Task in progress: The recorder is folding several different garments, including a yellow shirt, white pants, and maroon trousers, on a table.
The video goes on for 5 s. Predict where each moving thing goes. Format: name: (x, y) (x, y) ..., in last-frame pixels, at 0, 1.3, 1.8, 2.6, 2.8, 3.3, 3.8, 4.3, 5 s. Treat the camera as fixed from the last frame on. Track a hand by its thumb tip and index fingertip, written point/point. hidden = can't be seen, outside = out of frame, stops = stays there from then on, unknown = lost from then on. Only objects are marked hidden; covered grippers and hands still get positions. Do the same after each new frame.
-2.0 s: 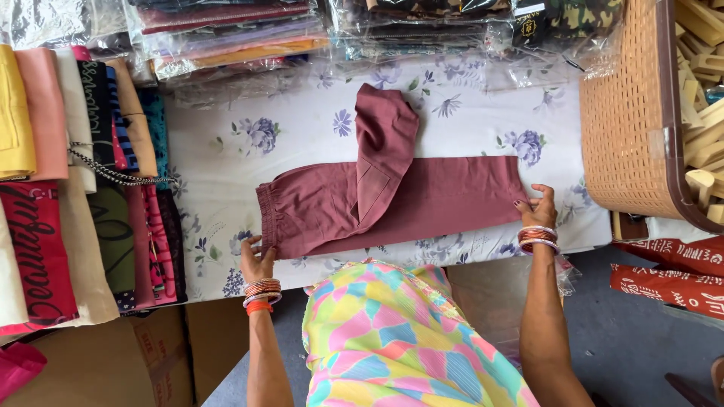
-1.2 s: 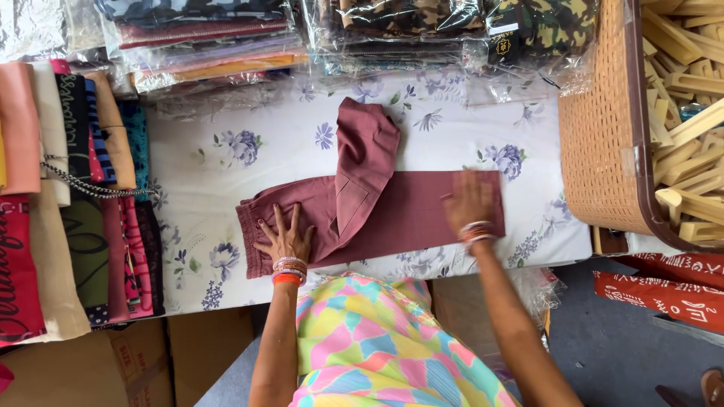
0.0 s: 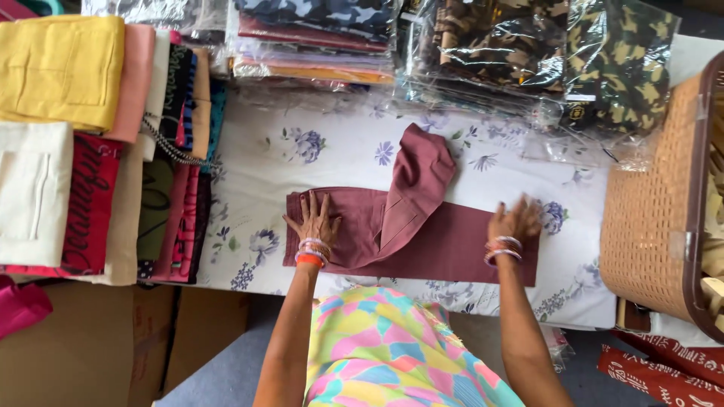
maroon cargo trousers: (409, 230) (399, 239) (402, 235) (388, 235) (390, 240) (390, 232) (396, 230) (395, 235) (407, 230)
left hand: (339, 218)/(326, 193) (322, 256)/(304, 234) (335, 263)/(316, 234) (309, 267)/(294, 232) (304, 255)/(300, 231) (306, 249)/(299, 232) (326, 259)/(312, 254) (409, 260)/(416, 245) (305, 250)/(307, 232)
right hand: (499, 203)/(524, 192) (372, 230)/(364, 207) (353, 186)/(324, 174) (474, 213)/(493, 190) (498, 211)/(524, 194) (436, 254)/(443, 228) (499, 225)/(521, 207) (448, 206)/(412, 214) (469, 220)/(478, 194)

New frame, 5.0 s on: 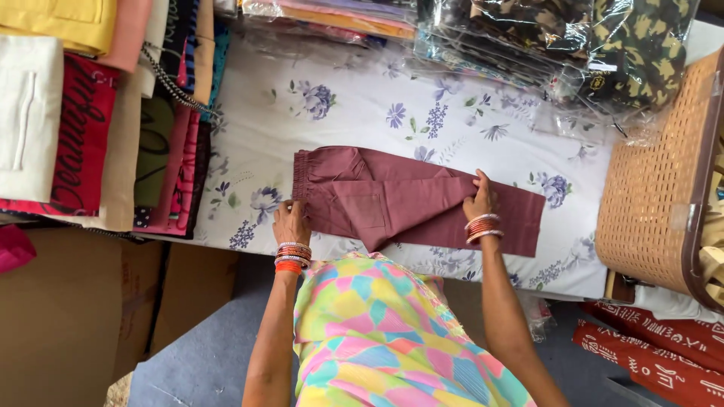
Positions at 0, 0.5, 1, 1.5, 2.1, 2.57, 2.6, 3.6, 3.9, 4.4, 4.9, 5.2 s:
maroon cargo trousers: (407, 203) (412, 202) (431, 201) (426, 201) (429, 202) (421, 201) (422, 202) (427, 191) (427, 191) (427, 191) (423, 192) (421, 197)
left hand: (302, 219)/(304, 201) (303, 220)/(302, 202) (302, 219)/(302, 200) (301, 217)/(282, 200) (298, 214)/(277, 203) (293, 217)/(279, 204) (292, 217)/(279, 205) (342, 235)/(335, 206) (344, 226)/(332, 210) (344, 175)/(333, 149) (335, 159)/(321, 141) (321, 172)/(316, 163)
right hand: (470, 197)/(482, 170) (481, 195)/(489, 189) (561, 205)/(569, 204) (530, 242)/(555, 218) (525, 247)/(552, 233) (520, 244)/(534, 248) (520, 244)/(534, 248) (476, 225)/(496, 203) (508, 221)/(537, 205) (476, 206)/(492, 183) (513, 196)/(542, 177) (507, 207)/(522, 186)

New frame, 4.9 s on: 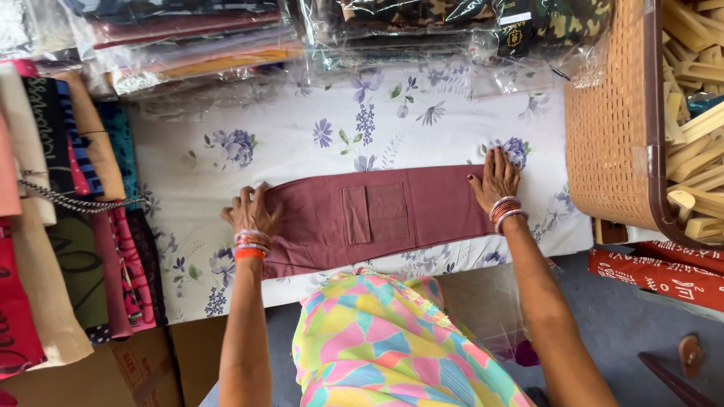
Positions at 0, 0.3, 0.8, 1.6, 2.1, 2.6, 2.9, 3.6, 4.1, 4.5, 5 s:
maroon cargo trousers: (373, 215) (375, 217) (364, 181) (372, 218) (368, 224) stops
left hand: (282, 203)/(262, 189) (273, 221)/(266, 213) (229, 198)/(223, 194) (255, 264)/(264, 255) (299, 228)/(303, 210) (285, 216)/(264, 193) (289, 214)/(268, 193) (278, 206)/(257, 186) (355, 233)/(344, 205) (287, 247)/(270, 224) (358, 232)/(345, 203)
right hand: (471, 174)/(493, 146) (469, 186)/(478, 160) (494, 142)/(500, 134) (508, 218)/(497, 211) (420, 230)/(417, 211) (468, 202)/(487, 176) (458, 202)/(480, 178) (480, 176)/(508, 153) (372, 231)/(378, 200) (479, 211)/(504, 191) (367, 233)/(370, 200)

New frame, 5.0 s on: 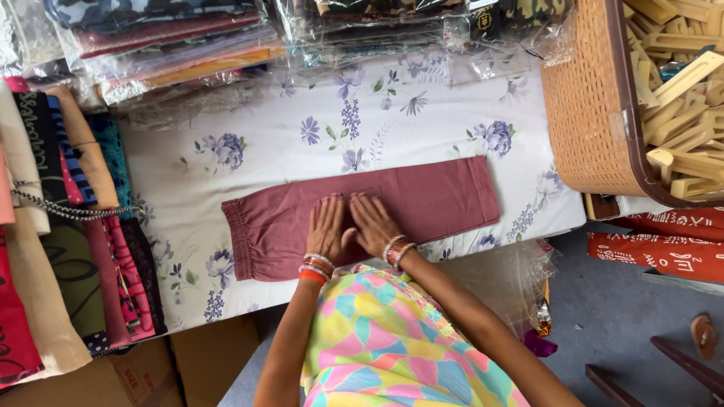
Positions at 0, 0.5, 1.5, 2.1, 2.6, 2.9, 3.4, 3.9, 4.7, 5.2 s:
maroon cargo trousers: (360, 218) (360, 218) (360, 178) (361, 178) (363, 219) stops
left hand: (350, 226)/(336, 199) (281, 208)/(263, 187) (226, 172)/(227, 170) (245, 241)/(246, 242) (245, 281)/(256, 269) (306, 222)/(301, 200) (273, 230)/(249, 211) (263, 264)/(234, 258) (258, 275)/(238, 276) (260, 278)/(231, 277)
right hand: (360, 228)/(361, 195) (460, 174)/(480, 148) (487, 129)/(492, 121) (490, 177)/(491, 171) (498, 222)/(482, 217) (384, 228)/(380, 202) (464, 182)/(485, 159) (494, 211)/(502, 206) (491, 217)/(495, 210) (492, 223)/(492, 218)

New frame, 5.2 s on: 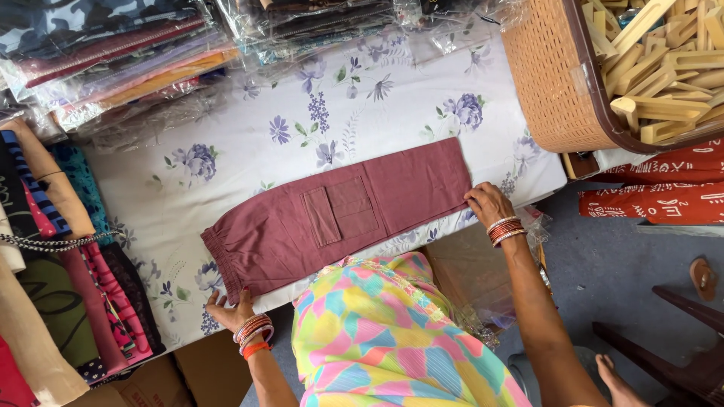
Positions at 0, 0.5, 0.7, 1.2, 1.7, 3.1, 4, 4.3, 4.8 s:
left hand: (247, 289)/(217, 292) (244, 291)/(214, 289) (244, 293)/(214, 287) (279, 240)/(256, 220) (308, 235)/(279, 213) (300, 217)/(277, 195) (297, 208)/(271, 192) (244, 231)/(219, 214) (250, 220)/(224, 204)
right hand: (469, 200)/(469, 196) (472, 207)/(472, 203) (474, 206)/(473, 201) (404, 202)/(404, 179) (438, 163)/(453, 135) (395, 190)/(404, 158) (344, 200)/(341, 170) (436, 161)/(458, 133) (420, 159)/(442, 132)

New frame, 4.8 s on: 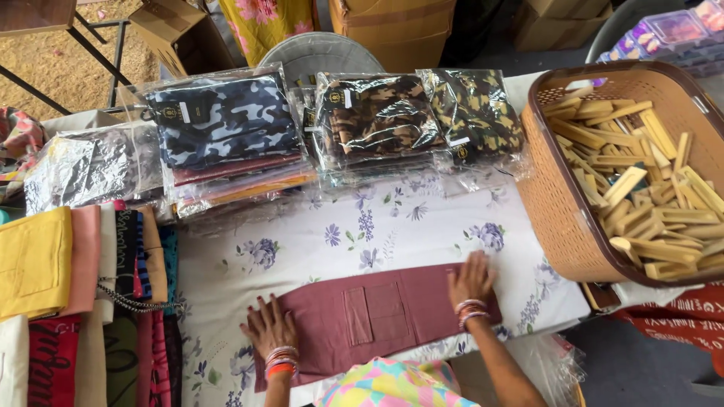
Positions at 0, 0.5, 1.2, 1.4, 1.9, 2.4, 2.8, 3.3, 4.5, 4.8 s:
maroon cargo trousers: (377, 314) (377, 314) (375, 316) (376, 316) (374, 317) (353, 324) (337, 329) (333, 326) stops
left hand: (293, 311)/(275, 293) (319, 357)/(300, 334) (323, 355)/(307, 326) (336, 350)/(325, 320) (371, 350)/(375, 336) (411, 358)/(416, 339) (372, 366)/(379, 353) (332, 337)/(334, 334) (359, 313)/(339, 290) (360, 311)/(341, 289)
right hand: (447, 273)/(466, 252) (435, 311)/(443, 285) (476, 298)/(497, 285) (477, 296)/(499, 291) (468, 290)/(472, 287) (426, 294)/(423, 280) (371, 314)/(376, 293) (399, 300)/(400, 287) (391, 306)/(401, 279) (401, 299)/(414, 275)

